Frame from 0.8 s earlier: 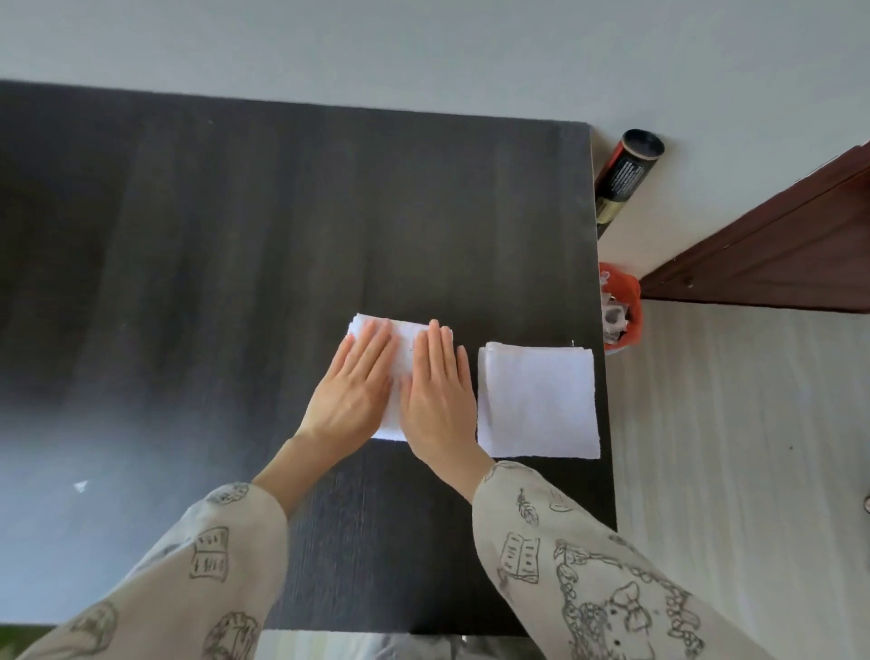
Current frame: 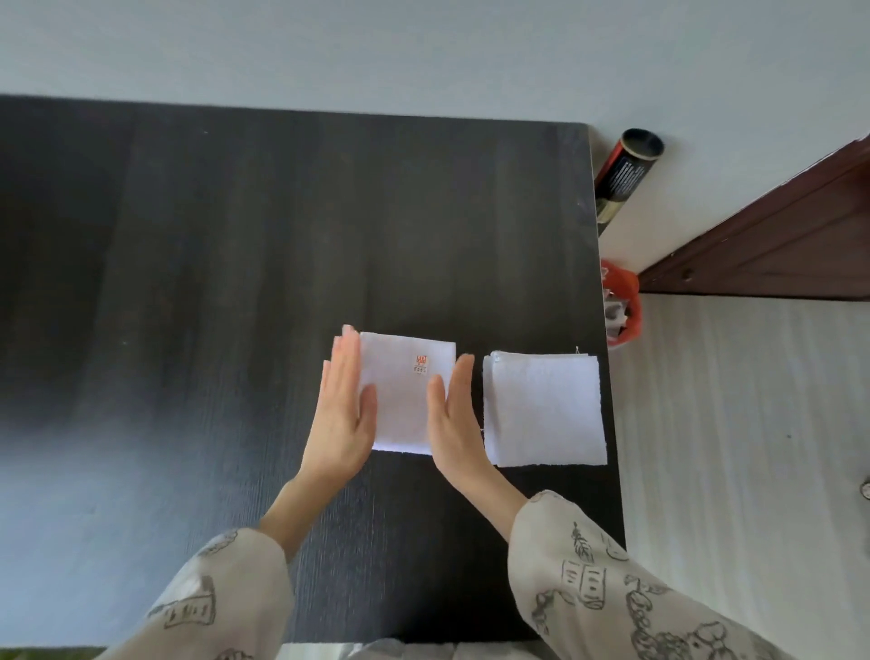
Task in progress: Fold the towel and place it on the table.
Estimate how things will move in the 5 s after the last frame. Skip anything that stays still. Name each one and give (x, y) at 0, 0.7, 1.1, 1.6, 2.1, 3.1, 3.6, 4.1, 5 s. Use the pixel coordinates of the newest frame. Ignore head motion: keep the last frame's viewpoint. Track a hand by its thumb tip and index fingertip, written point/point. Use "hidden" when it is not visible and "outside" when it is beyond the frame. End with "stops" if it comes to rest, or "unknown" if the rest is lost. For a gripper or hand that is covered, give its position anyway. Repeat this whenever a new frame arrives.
folded white towel with label: (405, 393) (401, 395) (400, 398) (401, 400) (403, 399) (429, 399) (426, 369) (418, 220) (418, 134)
plain folded white towel: (545, 408) (545, 408) (545, 408) (545, 408) (545, 408) (535, 403) (535, 373) (517, 217) (511, 131)
left hand: (368, 377)/(351, 328) (381, 314)/(389, 314) (433, 334)/(398, 357) (428, 344)/(414, 352) (347, 394)/(366, 393) (358, 435)/(382, 439) (364, 413)/(378, 416) (362, 252)/(387, 255) (373, 153)/(376, 163)
right hand: (428, 378)/(463, 349) (459, 427)/(449, 438) (435, 431)/(401, 426) (447, 422)/(410, 417) (548, 491)/(528, 482) (591, 433)/(576, 444) (558, 388)/(546, 384) (552, 237)/(537, 249) (533, 148)/(515, 168)

